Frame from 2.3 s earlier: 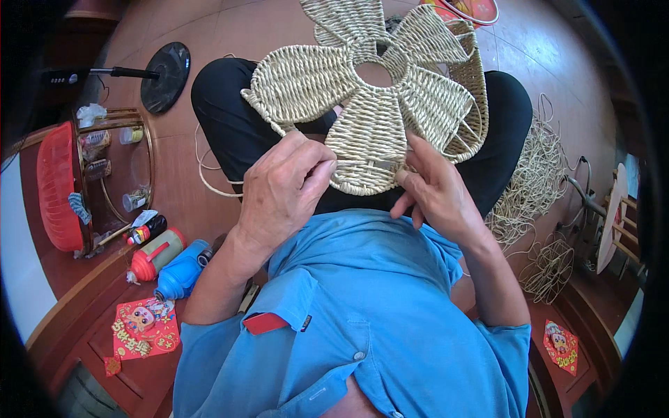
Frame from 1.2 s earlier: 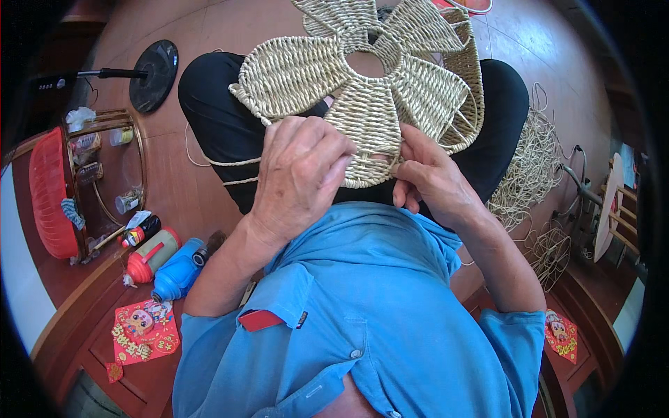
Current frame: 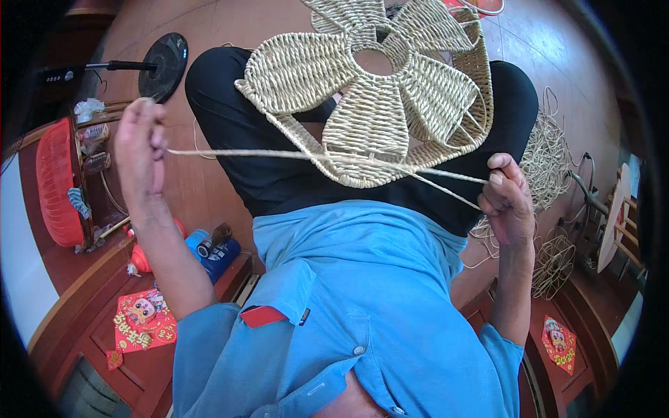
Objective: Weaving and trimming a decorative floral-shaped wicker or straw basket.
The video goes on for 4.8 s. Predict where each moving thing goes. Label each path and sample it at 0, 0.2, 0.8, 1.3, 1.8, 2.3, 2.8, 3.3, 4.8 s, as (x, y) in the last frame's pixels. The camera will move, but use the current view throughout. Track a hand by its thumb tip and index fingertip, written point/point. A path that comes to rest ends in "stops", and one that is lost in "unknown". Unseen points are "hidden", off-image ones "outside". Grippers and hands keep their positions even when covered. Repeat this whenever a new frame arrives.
straw weaving cord: (303, 156) (315, 164) (472, 183) (479, 161) (481, 164) (485, 164) stops
left hand: (140, 109)/(142, 106) (192, 112)/(195, 115) (396, 166)/(387, 161) (403, 162)/(388, 162) (400, 164)/(388, 161) (373, 161)/(374, 153) (374, 163)/(382, 154) (378, 162)/(383, 157) (349, 141)/(352, 127)
right hand: (497, 176)/(492, 161) (512, 164)/(512, 156) (571, 185)/(572, 174) (583, 153)/(582, 139) (424, 174)/(420, 136) (419, 182)/(402, 137) (404, 173)/(397, 156) (394, 178)/(381, 151) (407, 175)/(416, 133)

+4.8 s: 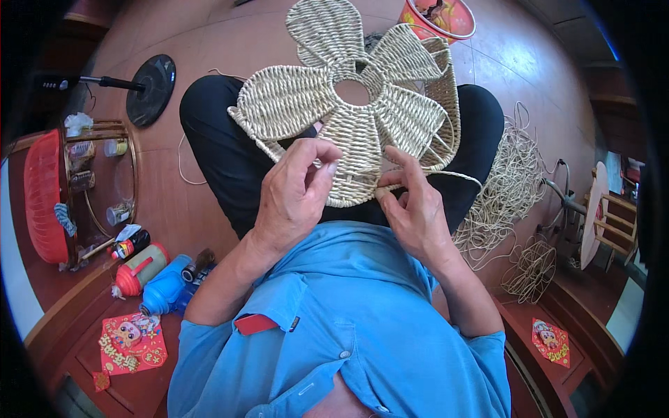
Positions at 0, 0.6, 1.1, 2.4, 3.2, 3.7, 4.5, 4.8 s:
straw weaving cord: (455, 175) (455, 178) (454, 178) (454, 180) (246, 138) (264, 51) (203, 112) (204, 101)
left hand: (331, 165)/(333, 152) (359, 189)/(361, 179) (360, 188)/(362, 178) (366, 191)/(376, 180) (149, 109)/(174, 93) outside (349, 183)/(360, 173) (354, 195)/(368, 182)
right hand: (384, 194)/(390, 155) (384, 196)/(375, 152) (376, 194)/(370, 152) (369, 198)/(376, 182) (387, 183)/(395, 181) (385, 182)/(390, 181) (385, 189)/(380, 185) (379, 190)/(377, 189)

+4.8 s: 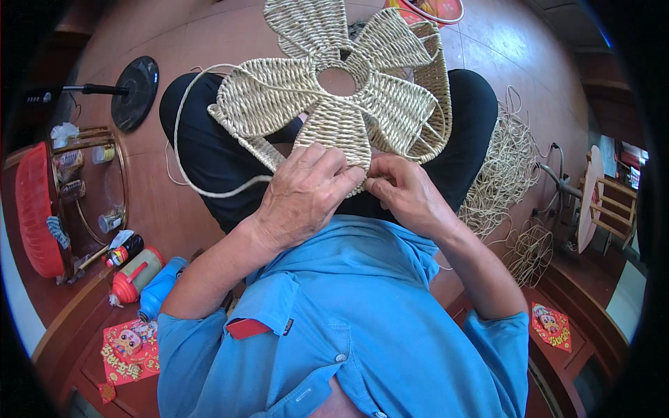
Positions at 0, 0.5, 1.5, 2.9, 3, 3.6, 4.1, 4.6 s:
straw weaving cord: (183, 102) (185, 90) (250, 168) (458, 125) (461, 116) (465, 122) (461, 127) (460, 140)
left hand: (342, 189)/(356, 174) (344, 188)/(354, 170) (362, 199)/(371, 183) (319, 154)/(322, 151) (300, 154)/(302, 150) (313, 185)/(313, 177) (314, 185)/(313, 176) (290, 180)/(291, 135)
right hand: (369, 182)/(367, 181) (365, 180)/(358, 182) (369, 187)/(372, 154) (363, 163)/(349, 146) (393, 150)/(382, 141) (392, 175)/(398, 170) (380, 186)/(387, 185) (367, 180)/(375, 179)

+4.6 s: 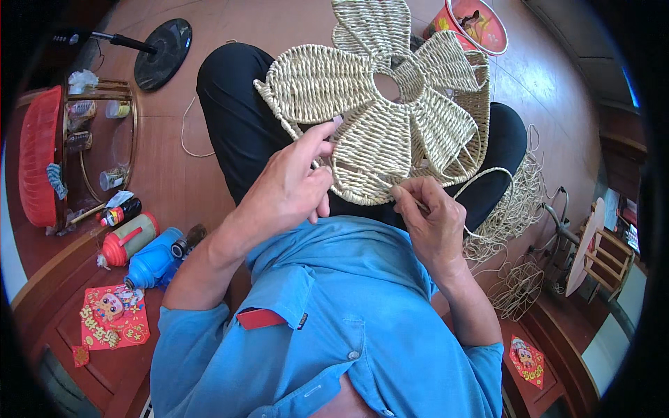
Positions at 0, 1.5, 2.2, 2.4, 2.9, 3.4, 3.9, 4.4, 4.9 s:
straw weaving cord: (491, 170) (488, 176) (408, 145) (410, 94) (246, 53) (233, 52) (232, 33) (247, 34) (253, 33)
left hand: (324, 174)/(331, 129) (330, 173)/(346, 127) (351, 193)/(350, 174) (257, 140)/(251, 147) (197, 104)/(205, 112) (183, 108)/(196, 110) (290, 164)/(294, 122) (307, 178)/(322, 132) (332, 159)/(336, 137)
right hand: (398, 189)/(405, 190) (374, 180)/(377, 171) (464, 133)/(445, 124) (604, 133)/(593, 104) (436, 144)/(448, 136) (334, 168)/(347, 169) (334, 161)/(347, 163) (343, 177)/(354, 173) (347, 183)/(350, 171)

